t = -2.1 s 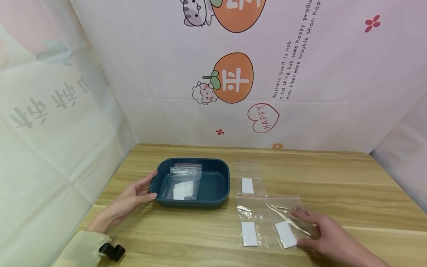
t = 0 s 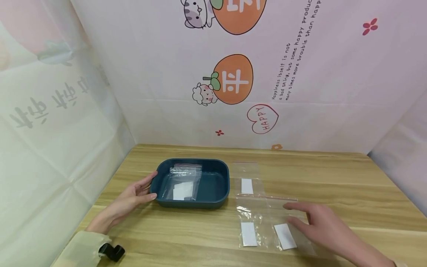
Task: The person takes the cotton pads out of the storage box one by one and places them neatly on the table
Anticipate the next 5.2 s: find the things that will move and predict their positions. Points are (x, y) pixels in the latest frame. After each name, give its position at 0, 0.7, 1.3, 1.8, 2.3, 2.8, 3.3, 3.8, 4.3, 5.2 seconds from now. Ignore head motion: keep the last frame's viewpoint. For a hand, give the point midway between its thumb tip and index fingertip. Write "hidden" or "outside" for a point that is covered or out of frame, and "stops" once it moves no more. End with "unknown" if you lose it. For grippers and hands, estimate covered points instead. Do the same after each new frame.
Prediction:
clear zip bag with white cotton pad: (182, 184) (182, 184) (182, 184) (180, 184) (177, 184) (178, 183) (189, 175) (215, 161) (258, 157) (274, 176)
right hand: (287, 212) (221, 184) (192, 183) (193, 184) (182, 174) (179, 179) (188, 169) (217, 157) (266, 150) (281, 170)

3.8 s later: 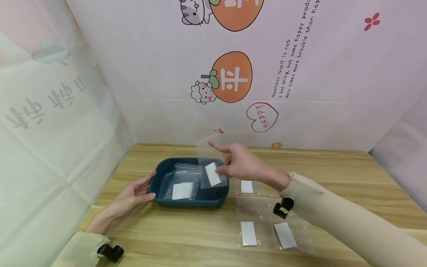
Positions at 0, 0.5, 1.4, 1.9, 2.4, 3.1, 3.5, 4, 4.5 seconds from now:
clear zip bag with white cotton pad: (213, 161) (258, 156) (274, 176) (276, 177) (275, 178) (274, 179) (271, 175) stops
right hand: (215, 156) (266, 150) (281, 169) (283, 172) (282, 175) (280, 178) (273, 177) (232, 171) (198, 178)

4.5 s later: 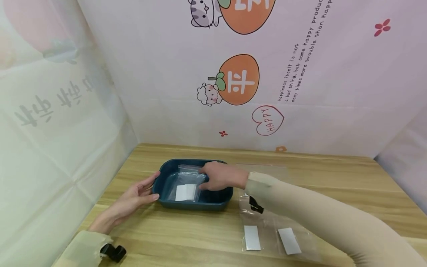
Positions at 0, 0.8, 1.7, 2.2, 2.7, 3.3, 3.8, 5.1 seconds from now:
clear zip bag with white cotton pad: (185, 185) (184, 185) (179, 186) (186, 182) (202, 175) (239, 183) (300, 209) (331, 230)
right hand: (203, 180) (200, 185) (183, 182) (190, 177) (205, 167) (244, 176) (303, 198) (336, 221)

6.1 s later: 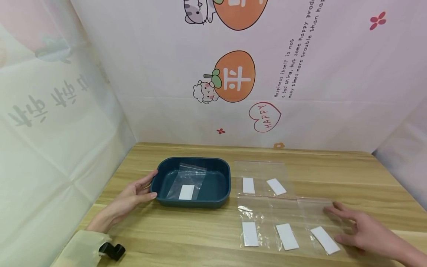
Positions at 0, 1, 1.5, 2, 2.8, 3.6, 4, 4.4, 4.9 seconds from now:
clear zip bag with white cotton pad: (187, 182) (187, 182) (187, 182) (186, 182) (182, 182) (180, 180) (188, 172) (212, 161) (263, 155)
right hand: (332, 221) (267, 185) (205, 179) (202, 184) (196, 179) (184, 178) (192, 169) (217, 156) (270, 153)

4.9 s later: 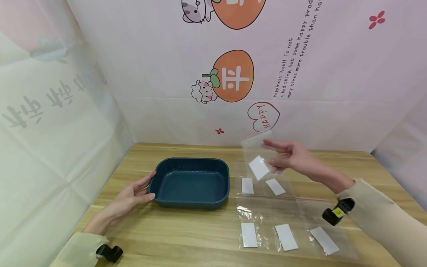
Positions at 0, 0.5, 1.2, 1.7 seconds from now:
clear zip bag with white cotton pad: (261, 156) (291, 169) (303, 178) (304, 179)
right hand: (269, 153) (299, 163) (310, 173) (310, 176)

